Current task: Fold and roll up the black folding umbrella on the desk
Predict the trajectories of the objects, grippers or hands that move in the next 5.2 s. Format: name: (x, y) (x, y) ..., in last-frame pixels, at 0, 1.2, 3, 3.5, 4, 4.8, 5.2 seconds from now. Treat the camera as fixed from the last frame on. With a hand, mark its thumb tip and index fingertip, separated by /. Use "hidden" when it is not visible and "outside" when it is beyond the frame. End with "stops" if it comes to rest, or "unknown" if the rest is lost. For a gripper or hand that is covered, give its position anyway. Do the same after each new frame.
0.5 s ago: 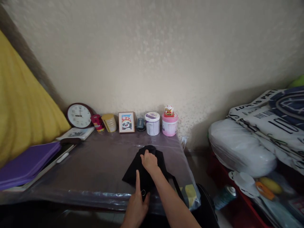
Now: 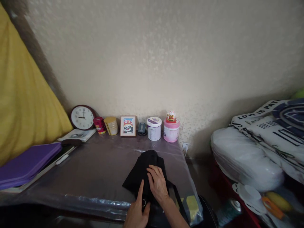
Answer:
black folding umbrella: (146, 176) (148, 174) (161, 175) (160, 175) (162, 175) (162, 179) (162, 180)
right hand: (151, 173)/(147, 169) (148, 164)/(158, 158) (164, 166)/(166, 157) (161, 166)/(167, 158) (162, 166)/(164, 160) (163, 166)/(165, 162) (161, 167)/(163, 164)

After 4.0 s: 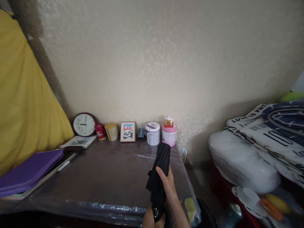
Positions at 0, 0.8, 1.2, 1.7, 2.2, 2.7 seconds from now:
black folding umbrella: (159, 177) (159, 181) (159, 182) (159, 184) stops
right hand: (159, 167)/(161, 162) (160, 168)/(162, 164) (158, 169)/(161, 166) (159, 169)/(159, 168) stops

